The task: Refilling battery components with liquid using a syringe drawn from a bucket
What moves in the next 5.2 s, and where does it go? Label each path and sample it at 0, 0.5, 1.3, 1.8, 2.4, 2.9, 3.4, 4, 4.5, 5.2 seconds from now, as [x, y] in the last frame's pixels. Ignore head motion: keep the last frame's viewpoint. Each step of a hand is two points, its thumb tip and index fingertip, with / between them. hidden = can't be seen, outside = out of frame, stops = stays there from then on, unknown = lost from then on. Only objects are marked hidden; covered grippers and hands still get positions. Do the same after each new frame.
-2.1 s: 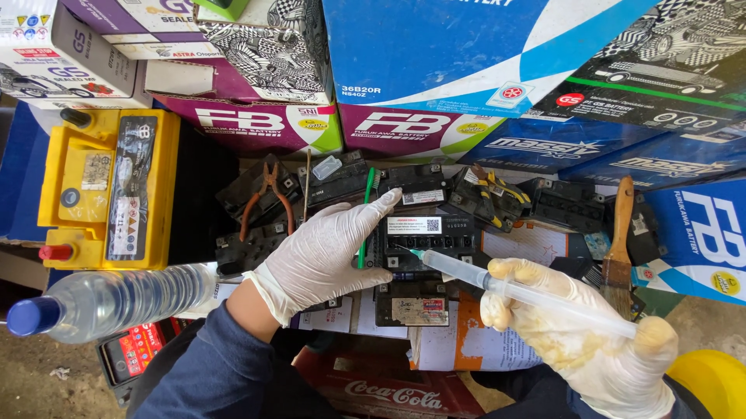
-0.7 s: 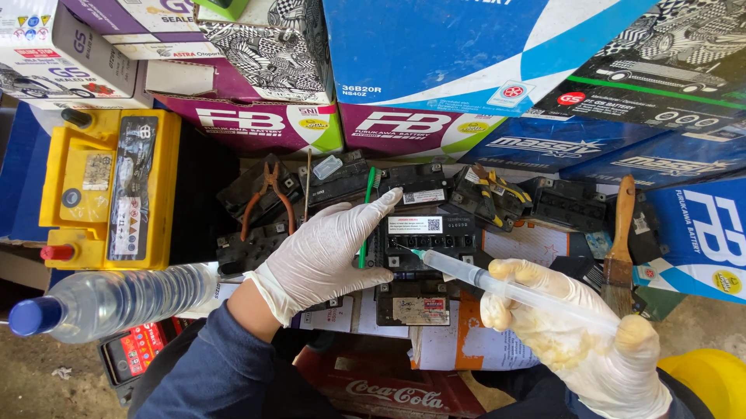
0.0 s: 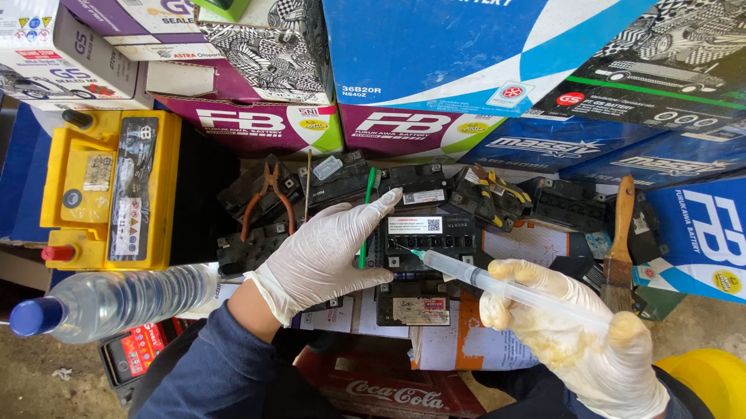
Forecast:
right hand: [632, 314]/[493, 270] [630, 313]/[493, 269] [618, 309]/[494, 268] [610, 311]/[492, 268] [607, 307]/[492, 269] [598, 309]/[492, 268] [596, 308]/[491, 267] [583, 303]/[492, 267] [581, 305]/[491, 269] [575, 308]/[488, 270]

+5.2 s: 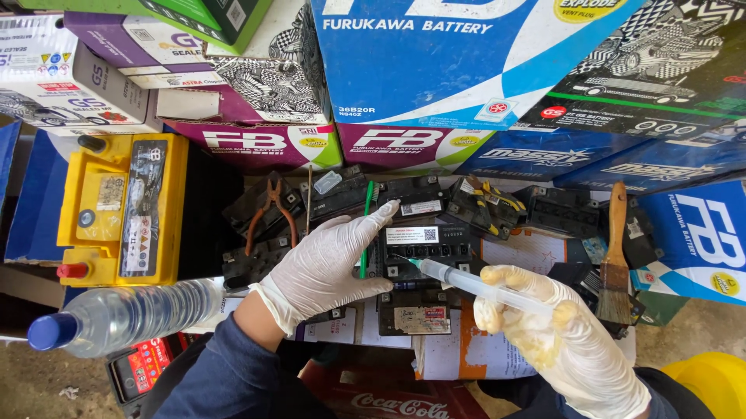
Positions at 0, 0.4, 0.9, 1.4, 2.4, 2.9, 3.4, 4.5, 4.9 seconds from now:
right hand: [562, 308]/[481, 276] [561, 306]/[479, 275] [565, 303]/[482, 272] [553, 305]/[479, 272] [551, 303]/[477, 273] [556, 296]/[477, 269] [554, 296]/[481, 268] [547, 299]/[475, 269] [542, 296]/[465, 272]

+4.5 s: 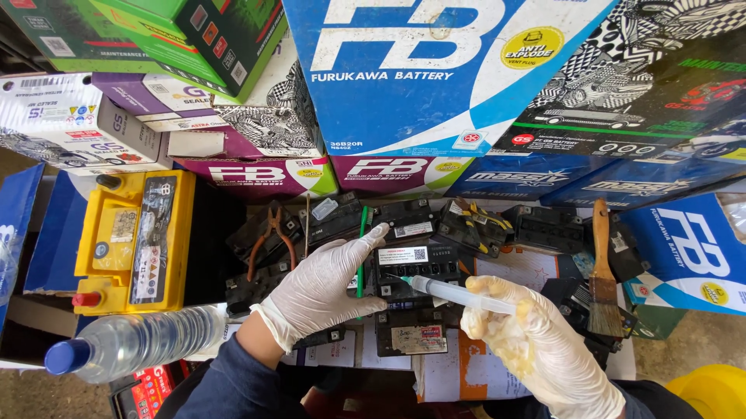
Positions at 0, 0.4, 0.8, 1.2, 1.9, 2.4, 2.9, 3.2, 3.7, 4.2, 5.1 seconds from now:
clear plastic syringe: [466, 298] [462, 298] [461, 298] [461, 296] [464, 296] [465, 293] [464, 295] [464, 294] [495, 288] [510, 288] [519, 282]
right hand: [529, 305]/[465, 282] [524, 302]/[456, 285] [514, 295]/[454, 282] [519, 300]/[454, 281] [524, 301]/[460, 282] [515, 300]/[468, 278] [532, 302]/[467, 280] [536, 302]/[469, 282] [574, 294]/[505, 279] [584, 285]/[515, 275] [596, 276]/[527, 267]

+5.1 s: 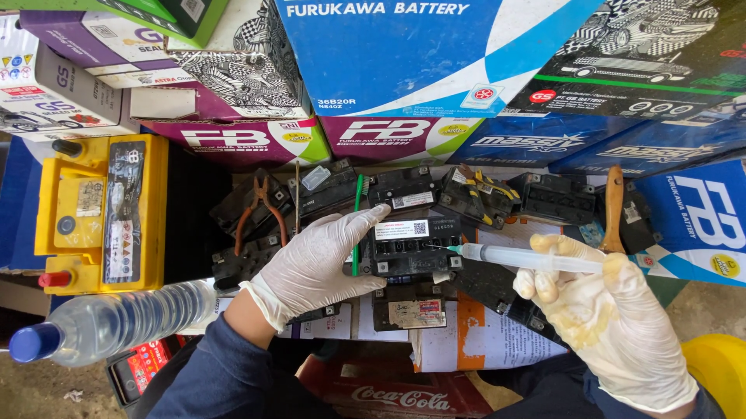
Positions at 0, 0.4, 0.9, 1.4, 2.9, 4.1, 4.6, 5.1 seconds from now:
clear plastic syringe: [530, 260] [525, 262] [522, 263] [525, 263] [447, 215] [404, 199] stops
left hand: [381, 284]/[386, 207] [379, 286]/[384, 208] [379, 286]/[383, 209] [377, 285]/[384, 209] [399, 244]/[417, 218] [402, 239]/[413, 218] stops
right hand: [619, 256]/[539, 243] [608, 260]/[530, 245] [601, 258]/[530, 247] [608, 256]/[530, 244] [486, 181]/[428, 200] [410, 175]/[392, 161] stops

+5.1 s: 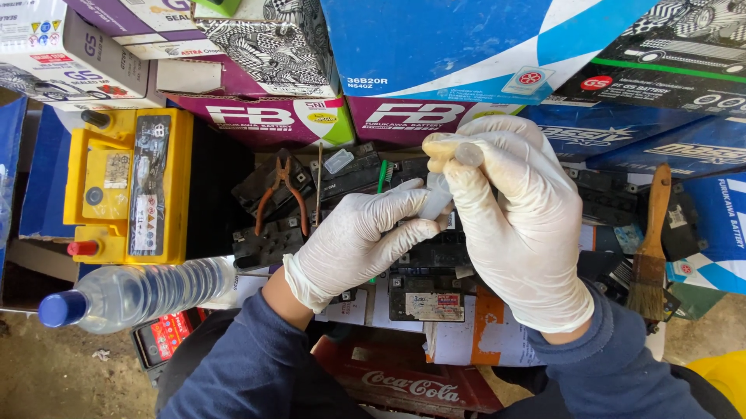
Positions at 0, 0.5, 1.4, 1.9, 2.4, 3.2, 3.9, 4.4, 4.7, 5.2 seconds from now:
clear plastic syringe: [442, 191] [445, 192] [457, 195] [463, 202] [446, 202] [495, 193] [528, 179] [516, 177] [512, 181] [521, 185]
left hand: [434, 233]/[445, 214] [435, 237]/[450, 212] [434, 239]/[447, 210] [433, 243]/[445, 209] [427, 242]/[441, 213] [447, 238]/[462, 195] [498, 230]/[509, 210] [489, 234]/[502, 207] [486, 235]/[500, 210] [489, 236]/[496, 219]
right hand: [451, 160]/[435, 142] [460, 155]/[442, 139] [489, 165]/[472, 139] [497, 178]/[496, 151] [470, 181]/[471, 150] [569, 156]/[545, 120] [592, 119]/[554, 91] [568, 121]/[533, 104] [567, 119]/[532, 102] [592, 115]/[551, 92]

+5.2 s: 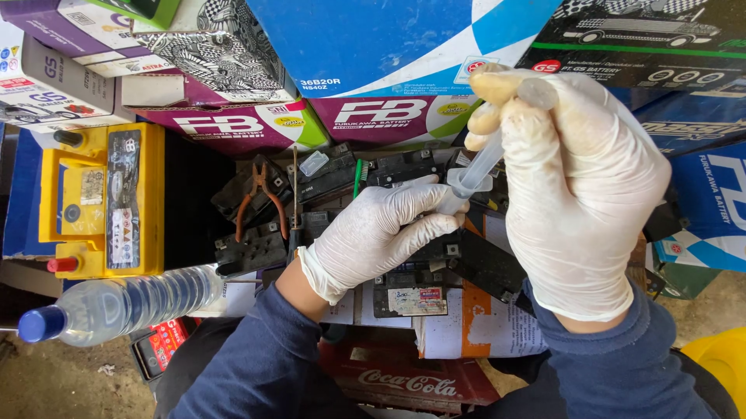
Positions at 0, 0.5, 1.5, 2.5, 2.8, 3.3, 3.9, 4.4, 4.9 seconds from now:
clear plastic syringe: [474, 175] [479, 174] [465, 180] [461, 180] [509, 158] [689, 343] outside outside outside
left hand: [454, 228]/[462, 211] [453, 228]/[463, 203] [443, 230]/[454, 205] [439, 226]/[451, 213] [426, 228]/[440, 178] outside outside outside outside
right hand: [518, 100]/[487, 79] [522, 103]/[496, 77] [500, 118]/[478, 102] [465, 142]/[456, 131] [495, 173]/[474, 154] [687, 351]/[723, 322] outside outside outside

